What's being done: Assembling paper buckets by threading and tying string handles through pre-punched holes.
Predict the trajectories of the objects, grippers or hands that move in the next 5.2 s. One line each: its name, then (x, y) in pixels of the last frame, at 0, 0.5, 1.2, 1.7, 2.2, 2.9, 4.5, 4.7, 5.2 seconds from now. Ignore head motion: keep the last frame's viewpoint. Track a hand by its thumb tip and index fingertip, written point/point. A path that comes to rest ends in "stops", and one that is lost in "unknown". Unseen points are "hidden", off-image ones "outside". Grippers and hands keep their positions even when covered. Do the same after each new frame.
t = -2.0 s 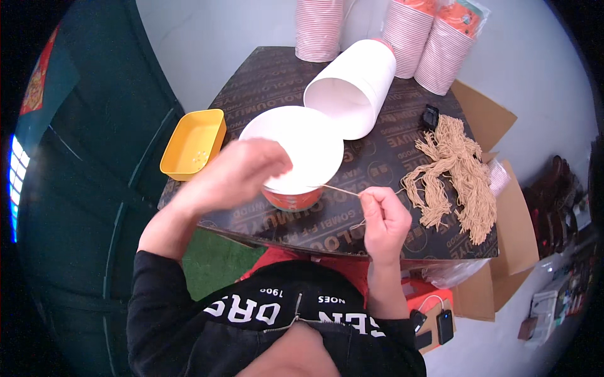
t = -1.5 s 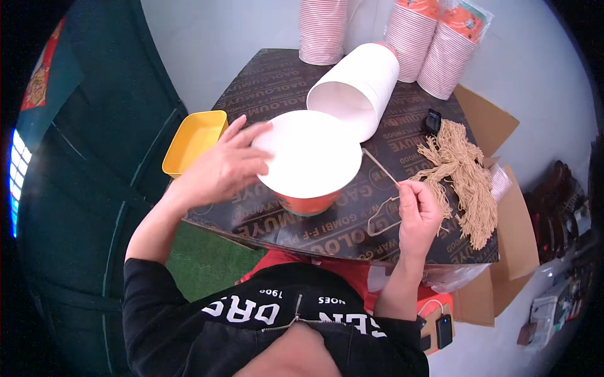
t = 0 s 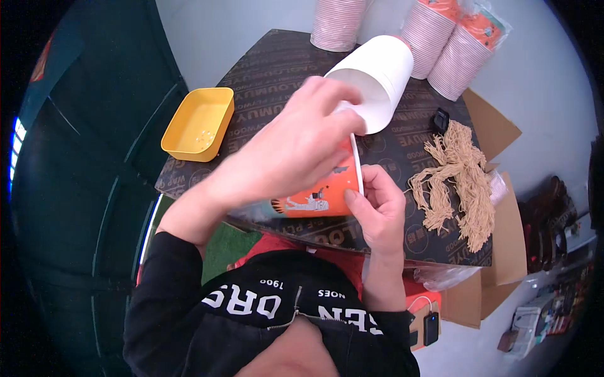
orange Halloween paper bucket: (316, 184) (303, 162) (333, 149) (316, 142) (306, 137) (283, 127) (283, 127) (283, 127) (278, 127)
tan string handle: hidden hidden (372, 172) (355, 151) (350, 162) (371, 138) (316, 176) (316, 166) (330, 154)
left hand: (335, 157)/(349, 141) (319, 194)/(325, 183) (316, 192)/(316, 182) (265, 160)/(262, 157) (192, 118)/(195, 111) (321, 184)/(340, 165) (299, 210)/(297, 208) (270, 185)/(269, 189) (266, 180)/(271, 150)
right hand: (343, 193)/(345, 180) (342, 196)/(341, 179) (317, 202)/(325, 191) (319, 194)/(322, 185) (351, 180)/(349, 146) (441, 187)/(416, 152) (321, 211)/(324, 208) (319, 194)/(325, 195) (376, 161)/(375, 162)

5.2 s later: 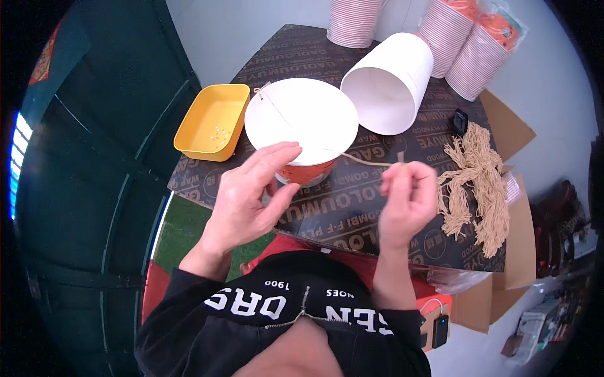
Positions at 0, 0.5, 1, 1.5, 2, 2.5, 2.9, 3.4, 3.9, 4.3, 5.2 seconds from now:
orange Halloween paper bucket: (302, 130) (321, 147) (325, 149) (323, 149) (327, 147) stops
tan string handle: (354, 158) (385, 155) (375, 161) (376, 160) (378, 154) (378, 146) (371, 156) (373, 159) (351, 149) (358, 160) (359, 161)
left hand: (287, 185)/(294, 154) (284, 182)/(283, 162) (266, 166)/(270, 159) (266, 168)/(271, 162) (304, 163)/(324, 146) (330, 181)/(329, 179) (332, 172)/(331, 175) (349, 181)/(348, 182) (356, 181)/(356, 181) (356, 180)/(355, 178) (353, 183)/(351, 175)
right hand: (401, 168)/(401, 169) (371, 194)/(378, 192) (347, 202)/(353, 202) (347, 200)/(353, 200) (344, 191)/(351, 191) (345, 189)/(354, 189) (349, 192)/(354, 191) (369, 191)/(374, 179) (368, 158)/(363, 145) (373, 179)/(377, 169) (368, 174)/(370, 165)

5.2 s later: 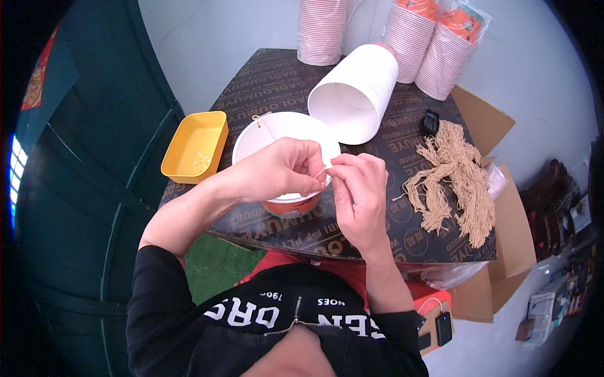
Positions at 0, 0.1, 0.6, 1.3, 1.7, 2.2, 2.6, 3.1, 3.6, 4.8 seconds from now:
tan string handle: (323, 170) (322, 170) (322, 179) (315, 183) (315, 181) (320, 179) (317, 183) (318, 184) (316, 174) (311, 173)
left hand: (320, 190)/(316, 183) (318, 191)/(314, 184) (313, 184)/(310, 180) (303, 173)/(299, 173) (309, 173)/(303, 174) (314, 175)/(313, 173) (307, 183)/(305, 180) (307, 185)/(307, 181) (300, 200)/(302, 198) (304, 202)/(307, 198)
right hand: (333, 180)/(333, 172) (333, 178)/(331, 170) (328, 183)/(324, 171) (332, 202)/(334, 197) (325, 198)/(328, 193) (329, 190)/(335, 185) (325, 192)/(329, 187) (318, 195)/(324, 191) (322, 194)/(328, 192) (320, 201)/(322, 199)

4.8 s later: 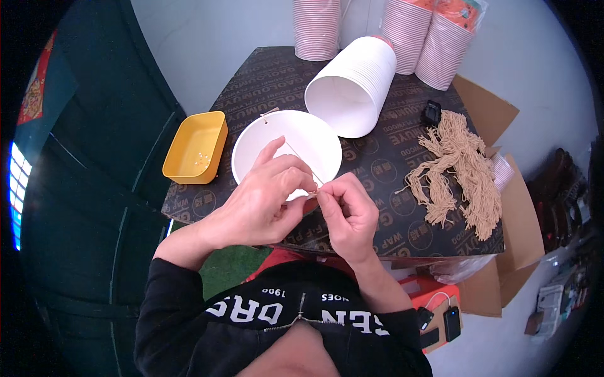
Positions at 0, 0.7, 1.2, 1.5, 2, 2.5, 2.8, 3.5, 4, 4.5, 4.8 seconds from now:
orange Halloween paper bucket: (287, 160) (287, 160) (293, 161) (242, 74) (253, 88) stops
orange Halloween paper bucket: hidden hidden hidden hidden hidden (340, 105) (349, 110) (349, 124) (343, 141) (335, 148) (312, 144)
tan string handle: (308, 168) (334, 165) (330, 175) (262, 84) hidden hidden hidden (288, 99) stops
left hand: (301, 197)/(304, 194) (286, 198)/(287, 202) (245, 151)/(239, 165) (229, 72)/(224, 79) (267, 122)/(261, 121) (303, 105)/(300, 102) (314, 110)/(311, 110) (297, 105)/(305, 118) (300, 109)/(315, 109) (298, 105)/(305, 108) (280, 90)/(289, 93)
right hand: (319, 195)/(320, 194) (349, 180)/(349, 190) (391, 194)/(383, 188) (402, 199)/(390, 199) (394, 198)/(387, 198) (375, 128)/(385, 123) (378, 125)/(387, 129) (384, 134)/(387, 147) (390, 129)/(379, 152) (394, 135)/(386, 122) (371, 155)/(369, 147)

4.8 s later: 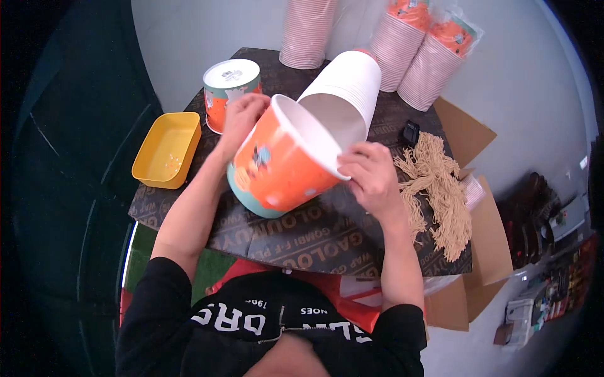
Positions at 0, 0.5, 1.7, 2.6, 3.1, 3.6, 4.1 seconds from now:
orange Halloween paper bucket: (288, 158) (294, 164) (313, 181) (304, 176) (282, 171) (281, 167) (287, 173)
left hand: (262, 98)/(270, 102) (150, 144)/(165, 132) (296, 224)/(294, 216) (299, 226)/(298, 219) (201, 163)/(198, 161) (239, 205)/(237, 198) (278, 217)/(270, 210)
right hand: (347, 176)/(346, 168) (337, 179)/(333, 187) (312, 229)/(317, 211) (303, 230)/(307, 226) (316, 212)/(317, 209) (297, 211)/(301, 209) (287, 219)/(291, 215)

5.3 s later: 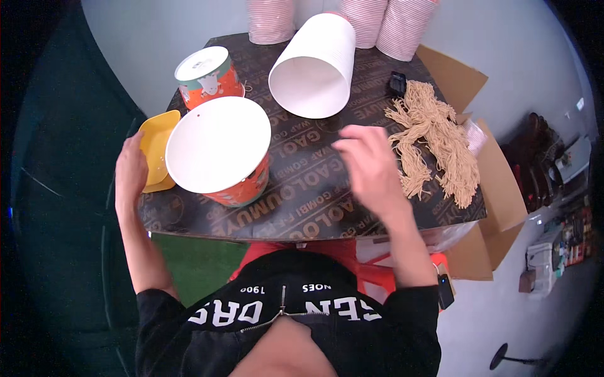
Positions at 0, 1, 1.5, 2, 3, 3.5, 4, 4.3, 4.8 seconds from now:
tan string handle: hidden (333, 187) (326, 200) (314, 204) (326, 191) (324, 184) (328, 183) (333, 185) (299, 158)
left hand: (137, 148)/(140, 135) (226, 216)/(224, 226) (251, 215)/(244, 227) (238, 230)/(238, 226) (193, 200)/(194, 191) (209, 164)/(223, 140) (245, 181)/(245, 181) (258, 155)/(254, 165) (279, 168)/(282, 167)
right hand: (342, 157)/(338, 148) (273, 219)/(278, 217) (262, 226)/(266, 219) (256, 231)/(262, 228) (260, 196)/(267, 199) (255, 187)/(261, 190) (260, 182)/(267, 182) (277, 197)/(279, 193) (313, 157)/(307, 152)

